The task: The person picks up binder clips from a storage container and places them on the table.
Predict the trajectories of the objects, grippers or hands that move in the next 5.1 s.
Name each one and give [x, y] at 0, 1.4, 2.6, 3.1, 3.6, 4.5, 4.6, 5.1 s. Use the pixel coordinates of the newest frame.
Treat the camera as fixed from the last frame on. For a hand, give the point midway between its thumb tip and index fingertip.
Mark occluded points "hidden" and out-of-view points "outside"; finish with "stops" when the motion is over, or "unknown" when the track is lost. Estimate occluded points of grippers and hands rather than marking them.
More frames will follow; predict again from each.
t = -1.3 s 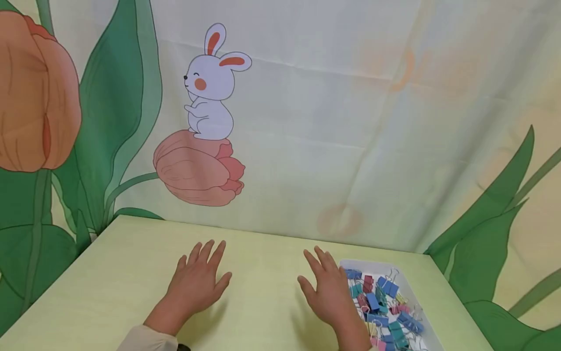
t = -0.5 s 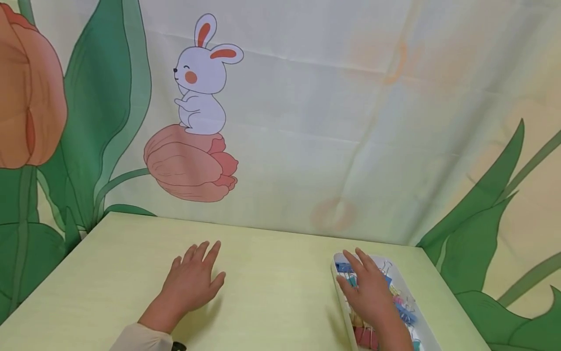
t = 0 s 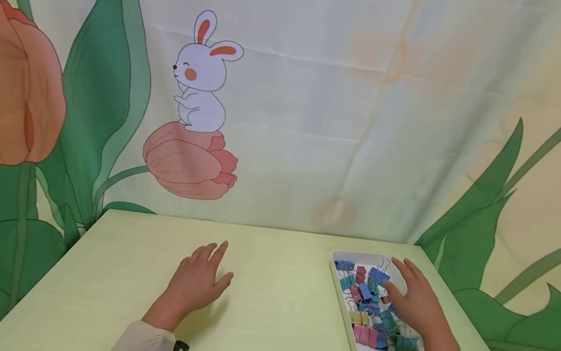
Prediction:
white plastic tray: [379, 303] [379, 303] [379, 303] [386, 310] [383, 310] [321, 309] [312, 309] [280, 312]
left hand: [229, 248] [276, 277] [329, 284] [337, 290] [336, 293] [276, 288] [269, 288] [240, 289]
right hand: [369, 260] [400, 296] [399, 292] [399, 301] [399, 305] [343, 307] [336, 307] [306, 308]

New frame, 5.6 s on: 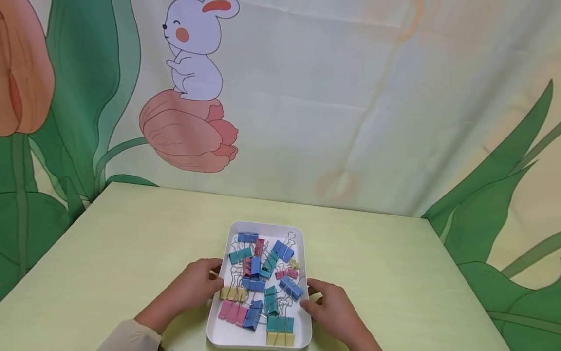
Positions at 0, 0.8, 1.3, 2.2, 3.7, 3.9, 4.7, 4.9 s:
yellow binder clip: [234, 293] [234, 293] [234, 293] [234, 293] [235, 295] [237, 283] [251, 255] [250, 256]
left hand: [226, 261] [225, 262] [226, 257] [246, 262] [237, 276] [239, 270] [238, 247] [237, 247]

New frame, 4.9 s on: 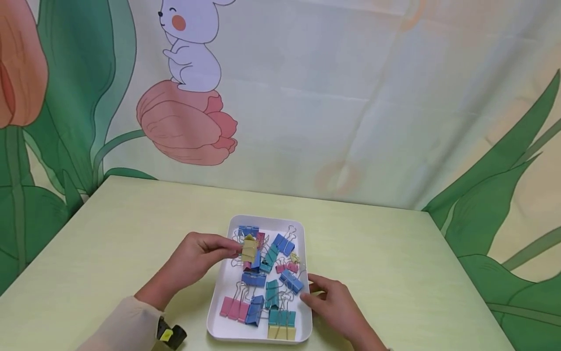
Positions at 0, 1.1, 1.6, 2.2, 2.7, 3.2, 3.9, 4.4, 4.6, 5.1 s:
yellow binder clip: [250, 250] [196, 243] [200, 248] stops
pink binder clip: [234, 309] [234, 309] [234, 309] [234, 309] [234, 309] [234, 309] [234, 309] [239, 320] [237, 318] [240, 281]
left hand: [237, 241] [194, 231] [200, 231] [200, 224] [228, 251] [245, 276] [242, 286] [237, 302] [237, 300] [239, 268]

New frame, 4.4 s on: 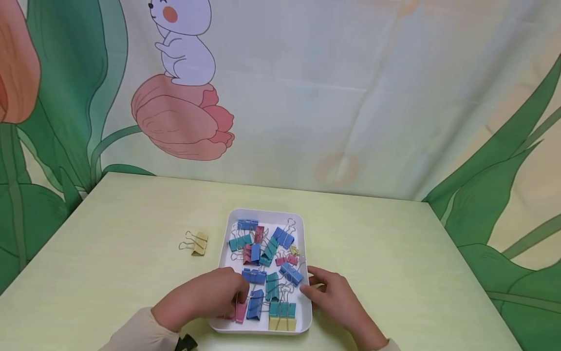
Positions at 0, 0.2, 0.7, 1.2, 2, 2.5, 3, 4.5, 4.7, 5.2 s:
pink binder clip: [238, 312] [236, 310] [238, 273] [217, 238] [170, 225] [166, 250] [175, 268] [181, 277] stops
left hand: [237, 295] [237, 293] [238, 261] [219, 229] [178, 217] [175, 238] [185, 255] [192, 246] [196, 242] [220, 244]

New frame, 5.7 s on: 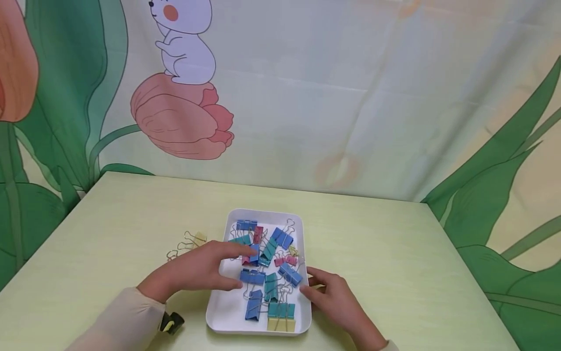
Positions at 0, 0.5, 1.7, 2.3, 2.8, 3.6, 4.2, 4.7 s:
blue binder clip: [252, 277] [252, 277] [251, 277] [248, 263] [235, 248] [202, 232] [176, 226] [164, 237]
left hand: [249, 259] [254, 263] [250, 266] [249, 257] [237, 242] [203, 228] [181, 223] [173, 231]

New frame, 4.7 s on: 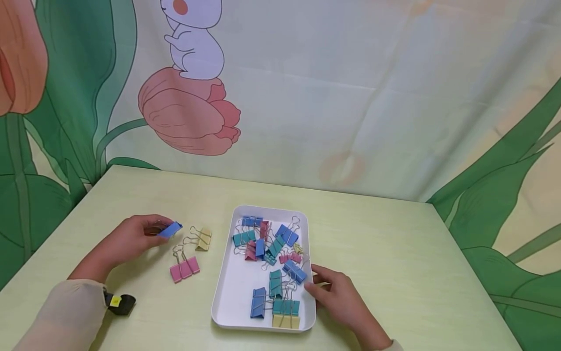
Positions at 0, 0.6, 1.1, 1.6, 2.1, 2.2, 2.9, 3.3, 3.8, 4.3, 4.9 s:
blue binder clip: [170, 231] [176, 247] stops
left hand: [179, 226] [182, 238] [183, 241] [183, 241] [182, 232] [182, 225] [231, 246] [255, 273] [265, 288] [263, 294] [259, 291]

